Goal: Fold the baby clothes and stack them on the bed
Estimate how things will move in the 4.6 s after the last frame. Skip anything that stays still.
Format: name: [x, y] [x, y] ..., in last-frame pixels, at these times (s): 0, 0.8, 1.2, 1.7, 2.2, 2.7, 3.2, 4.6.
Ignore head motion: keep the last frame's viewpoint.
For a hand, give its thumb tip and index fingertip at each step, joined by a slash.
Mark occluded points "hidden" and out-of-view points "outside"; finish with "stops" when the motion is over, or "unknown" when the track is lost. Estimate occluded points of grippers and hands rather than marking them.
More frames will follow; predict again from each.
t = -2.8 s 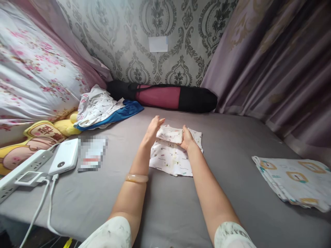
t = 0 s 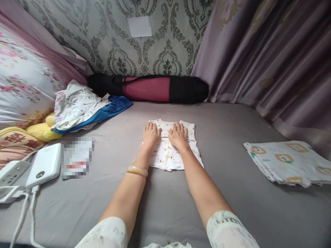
white patterned baby shirt: [170, 145] [170, 145] [170, 145] [170, 145] [170, 145] [168, 147] [169, 149] [174, 131]
left hand: [160, 129]/[156, 124] [161, 136]/[158, 127] [166, 149]/[164, 138] [172, 161]/[172, 148] [136, 151]/[136, 146] [141, 155]/[138, 151] [143, 160]/[145, 158] [151, 121]/[153, 119]
right hand: [171, 129]/[174, 124] [180, 138]/[183, 129] unknown

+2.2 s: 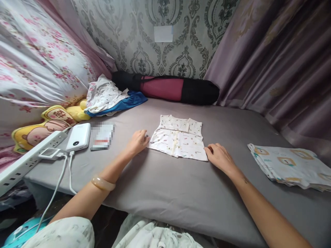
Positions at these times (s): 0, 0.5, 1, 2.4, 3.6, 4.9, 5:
white patterned baby shirt: [178, 138] [177, 138] [178, 138] [183, 126] stops
left hand: [149, 138]/[149, 134] [153, 141]/[150, 138] [155, 144]/[156, 144] [164, 115]/[165, 113] [169, 116]/[167, 115] [172, 121]/[167, 117] [171, 122]/[167, 117]
right hand: [206, 148]/[206, 149] [202, 154]/[202, 154] [204, 158]/[197, 153] [202, 123]/[203, 124] [201, 123]/[202, 122] [188, 124]/[192, 121] [190, 124]/[193, 121]

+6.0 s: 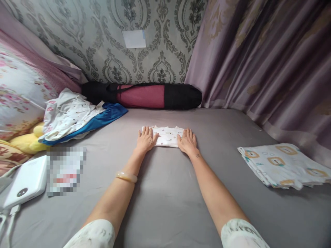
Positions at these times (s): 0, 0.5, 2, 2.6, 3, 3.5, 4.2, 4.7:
left hand: [157, 134]/[152, 129] [163, 136]/[159, 130] [144, 131]/[147, 125] [138, 131]/[140, 124] [135, 128]/[137, 123] [136, 126]/[138, 122] [155, 134]/[158, 130] [156, 136]/[159, 132]
right hand: [179, 135]/[185, 130] [172, 136]/[174, 130] [155, 134]/[158, 127] [149, 134]/[153, 127] [140, 137]/[141, 127] [145, 132]/[145, 125] [164, 134]/[165, 128] [170, 134]/[172, 128]

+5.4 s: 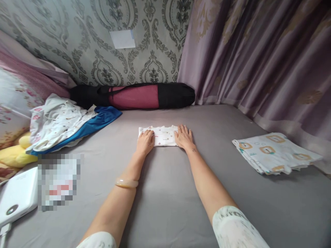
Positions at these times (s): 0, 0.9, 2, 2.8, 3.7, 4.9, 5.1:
left hand: [153, 136]/[155, 133] [145, 131]/[148, 128] [144, 139]/[150, 138] [160, 139]/[161, 132] [160, 139]/[159, 133] [153, 136]/[150, 131] [151, 137]/[146, 131]
right hand: [176, 132]/[179, 126] [183, 130]/[179, 128] [190, 135]/[183, 135] [168, 133]/[165, 125] [163, 137]/[162, 130] [174, 132]/[178, 127] [178, 132]/[182, 127]

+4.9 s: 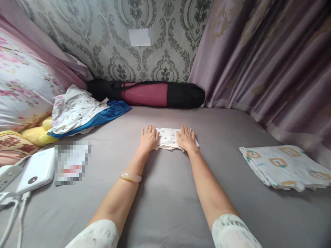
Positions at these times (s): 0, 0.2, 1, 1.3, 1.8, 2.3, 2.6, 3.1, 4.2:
left hand: [158, 133]/[155, 127] [156, 133]/[152, 128] [164, 147]/[162, 133] [153, 130]/[154, 125] [141, 128]/[145, 125] [141, 129]/[144, 125] [141, 129]/[144, 125] [142, 129]/[145, 124] [165, 136]/[163, 129]
right hand: [179, 132]/[183, 127] [183, 132]/[187, 128] [172, 133]/[174, 127] [164, 136]/[166, 129] [155, 133]/[159, 126] [150, 133]/[154, 126] [147, 135]/[151, 128] [149, 131]/[152, 124] [175, 133]/[179, 128]

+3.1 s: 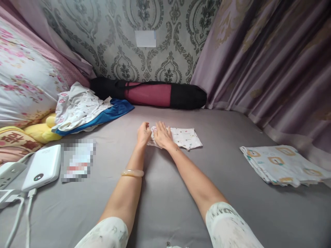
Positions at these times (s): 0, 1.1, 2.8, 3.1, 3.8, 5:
white patterned baby shirt: [174, 137] [173, 138] [182, 140] [224, 148] [297, 162] [286, 164]
left hand: [147, 128]/[150, 124] [170, 135]/[167, 128] [167, 129]/[163, 131] [205, 132]/[200, 134] [272, 151]/[265, 153] [269, 172]/[260, 169]
right hand: [155, 130]/[157, 124] [179, 133]/[183, 128] [202, 136]/[201, 135] unknown

